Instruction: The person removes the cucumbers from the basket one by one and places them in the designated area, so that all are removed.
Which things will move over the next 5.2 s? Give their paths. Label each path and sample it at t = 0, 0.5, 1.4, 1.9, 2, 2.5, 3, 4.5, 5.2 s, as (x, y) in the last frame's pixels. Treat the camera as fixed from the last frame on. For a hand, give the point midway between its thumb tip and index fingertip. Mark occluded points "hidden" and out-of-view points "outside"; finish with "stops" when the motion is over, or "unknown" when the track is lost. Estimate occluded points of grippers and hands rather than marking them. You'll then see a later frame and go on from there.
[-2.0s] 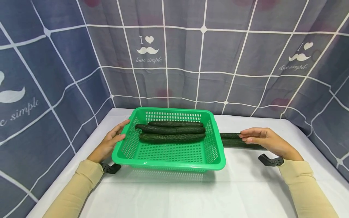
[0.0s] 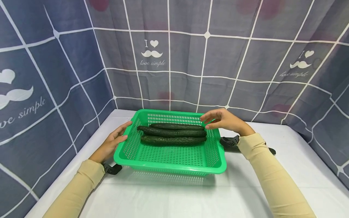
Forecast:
dark green cucumber: (172, 133) (172, 133) (172, 133) (172, 133) (172, 133) (172, 133) (172, 134) (170, 119) (173, 116)
right hand: (203, 125) (193, 123) (181, 125) (177, 128) (177, 129) (177, 134) (175, 138) (178, 119) (186, 117)

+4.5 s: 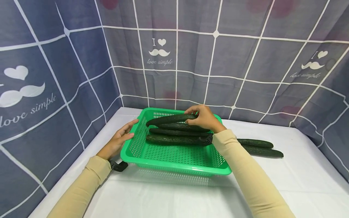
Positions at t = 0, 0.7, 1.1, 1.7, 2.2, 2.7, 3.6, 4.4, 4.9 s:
dark green cucumber: (176, 118) (179, 116) (185, 115) (197, 118) (209, 120) (223, 123) (249, 129) (268, 141) (265, 150)
right hand: (184, 119) (192, 117) (199, 117) (211, 119) (223, 122) (236, 126) (264, 134) (283, 146) (277, 153)

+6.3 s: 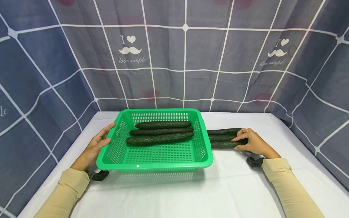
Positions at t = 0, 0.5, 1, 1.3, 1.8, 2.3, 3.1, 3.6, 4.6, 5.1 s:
dark green cucumber: (236, 145) (236, 146) (230, 150) stops
right hand: (234, 147) (235, 142) (237, 130) (232, 132) (216, 129) (200, 126) (181, 114) (172, 113) (165, 116) (166, 122)

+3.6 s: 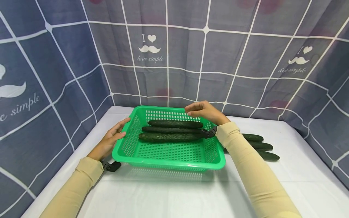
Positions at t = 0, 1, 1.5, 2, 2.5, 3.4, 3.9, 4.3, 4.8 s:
dark green cucumber: (176, 124) (176, 124) (176, 124) (174, 125) (174, 124) (172, 119) (172, 116) (175, 114) (185, 114)
right hand: (186, 112) (178, 115) (178, 122) (178, 127) (178, 125) (177, 119) (180, 117) (187, 115) (199, 116)

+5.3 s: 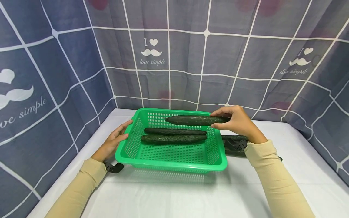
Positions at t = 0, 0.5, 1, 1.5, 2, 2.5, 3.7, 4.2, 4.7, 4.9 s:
dark green cucumber: (197, 121) (210, 128) (224, 134) (235, 140) (242, 143) (248, 145) (252, 153) (248, 158) stops
right hand: (211, 122) (223, 130) (235, 136) (244, 142) (252, 146) (259, 148) (265, 158) (257, 162) stops

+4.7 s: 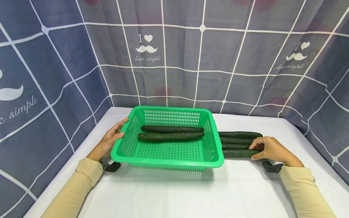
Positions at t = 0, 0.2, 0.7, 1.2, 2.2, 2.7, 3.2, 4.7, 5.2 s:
dark green cucumber: (244, 154) (244, 154) (245, 155) (249, 160) stops
right hand: (251, 158) (251, 159) (251, 160) (249, 155) (236, 143) (220, 133) (204, 120) (177, 117) (174, 121)

